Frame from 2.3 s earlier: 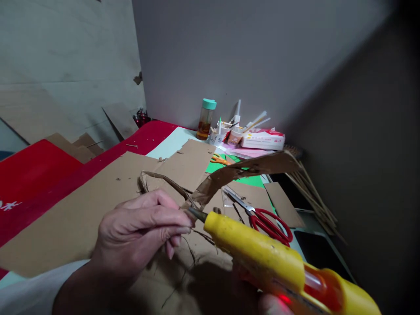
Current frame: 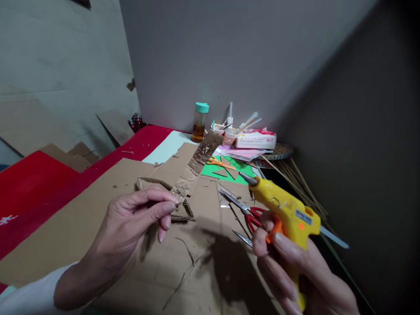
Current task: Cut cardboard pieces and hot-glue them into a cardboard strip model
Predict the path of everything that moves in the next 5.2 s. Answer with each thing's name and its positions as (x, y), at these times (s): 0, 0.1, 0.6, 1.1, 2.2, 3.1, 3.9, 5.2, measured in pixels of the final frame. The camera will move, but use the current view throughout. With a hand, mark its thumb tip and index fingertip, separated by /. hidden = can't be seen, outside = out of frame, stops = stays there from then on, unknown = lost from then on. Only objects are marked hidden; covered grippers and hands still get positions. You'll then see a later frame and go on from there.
yellow hot glue gun: (289, 219) (291, 219) (230, 253) (241, 264) stops
curved wide cardboard strip: (197, 164) (194, 161) (194, 155) (262, 184) (258, 190) (267, 203) (268, 207) (271, 202)
left hand: (180, 207)/(177, 205) (178, 203)/(174, 199) (165, 200)/(169, 202) (220, 235)/(243, 246) (219, 232)/(230, 235) (226, 233)/(221, 211) (224, 232)/(224, 224) (221, 228)/(224, 223)
right hand: (271, 225)/(260, 232) (270, 224)/(259, 243) (225, 265)/(243, 298) (255, 243)/(256, 252) (256, 224)/(256, 240) (245, 225)/(246, 236) (244, 227)/(242, 238) (248, 223)/(257, 238)

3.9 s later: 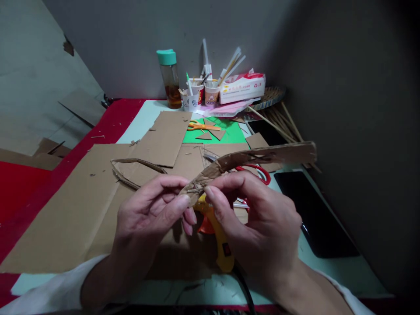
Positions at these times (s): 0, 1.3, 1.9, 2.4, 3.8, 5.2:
curved wide cardboard strip: (236, 161) (240, 155) (235, 163) (223, 155) (227, 231) (194, 188)
left hand: (192, 196)/(191, 188) (189, 193)/(194, 188) (189, 195)/(191, 210) (191, 193)/(184, 205) (190, 190)/(195, 189) (184, 213)/(187, 225)
right hand: (210, 187)/(208, 198) (216, 182)/(224, 195) (208, 189)/(218, 202) (220, 173)/(219, 200) (234, 193)/(213, 170) (221, 182)/(228, 203)

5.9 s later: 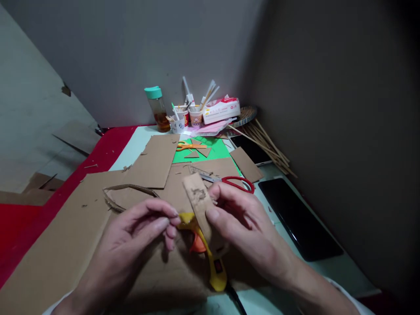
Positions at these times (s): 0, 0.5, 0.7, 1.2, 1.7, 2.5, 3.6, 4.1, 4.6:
curved wide cardboard strip: (202, 206) (185, 226) (184, 226) (184, 222) (186, 216) (200, 199) hidden hidden (204, 209)
left hand: (173, 219)/(173, 214) (172, 224)/(177, 217) (168, 222)/(174, 215) (162, 211)/(161, 215) (166, 217)/(169, 236) (168, 228)/(184, 243) (168, 218)/(175, 222) (186, 213)/(177, 217) (157, 221)/(165, 241)
right hand: (205, 207)/(212, 217) (203, 207)/(188, 220) (205, 207)/(188, 212) (201, 203)/(187, 193) (204, 199)/(192, 192) (211, 183)/(206, 178) unknown

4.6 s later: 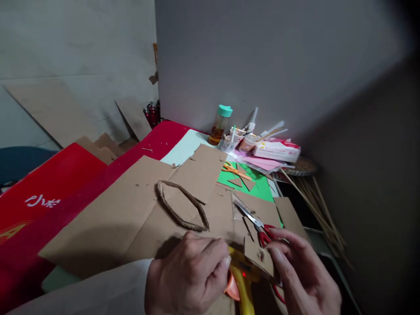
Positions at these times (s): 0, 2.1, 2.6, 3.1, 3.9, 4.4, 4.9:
curved wide cardboard strip: (259, 257) hidden hidden (253, 222) (236, 229) (231, 244) (215, 229)
left hand: (218, 249)/(220, 274) (219, 242)/(223, 266) (220, 236)/(231, 245) (221, 228)/(221, 243) (233, 237)/(228, 229) (232, 232)/(219, 226) (213, 211)/(210, 207)

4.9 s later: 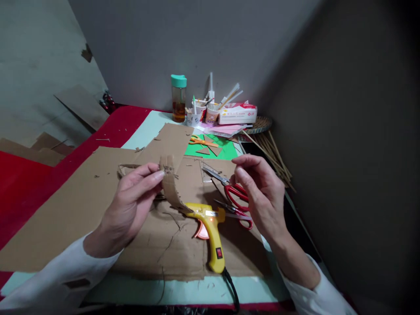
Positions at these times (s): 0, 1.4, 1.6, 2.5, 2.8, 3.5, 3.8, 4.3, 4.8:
curved wide cardboard strip: (172, 189) (167, 180) (162, 177) (176, 189) (177, 188) (171, 187) (171, 186) (175, 188) (175, 190)
large red-handled scissors: (228, 186) (237, 172) (215, 195) (199, 216) (198, 217) (191, 215) (191, 215) (190, 213) (203, 209)
left hand: (167, 174)/(164, 172) (160, 168)/(159, 169) (155, 166)/(155, 166) (179, 180)/(168, 184) (183, 178)/(169, 182) (176, 175)/(167, 175) (173, 175)/(166, 176) (178, 178)/(171, 176) (176, 177)/(169, 176)
right hand: (238, 168)/(234, 164) (238, 173)/(238, 157) (200, 225)/(206, 180) (189, 226)/(189, 212) (187, 223)/(188, 209) (182, 220)/(190, 223) (180, 222)/(183, 216) (182, 224)/(186, 214) (186, 220)/(194, 213)

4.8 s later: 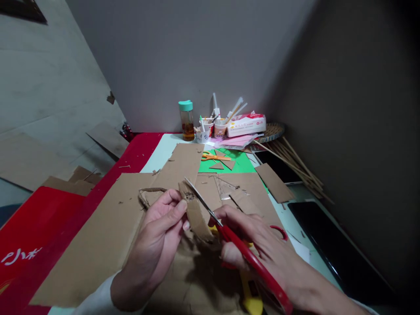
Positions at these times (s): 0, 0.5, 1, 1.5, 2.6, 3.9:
curved wide cardboard strip: (195, 214) (175, 198) (190, 215) (199, 222) (239, 277) (174, 193)
large red-handled scissors: (226, 233) (256, 195) stops
left hand: (195, 201)/(188, 200) (163, 186)/(163, 184) (182, 194)/(181, 197) (194, 201)/(190, 207) (203, 214)/(197, 226) (158, 203)/(170, 187)
right hand: (210, 247)/(217, 238) (248, 198)/(247, 191) (242, 201)/(235, 206) (224, 224)/(215, 225) (238, 233)/(225, 233) (173, 201)/(169, 200)

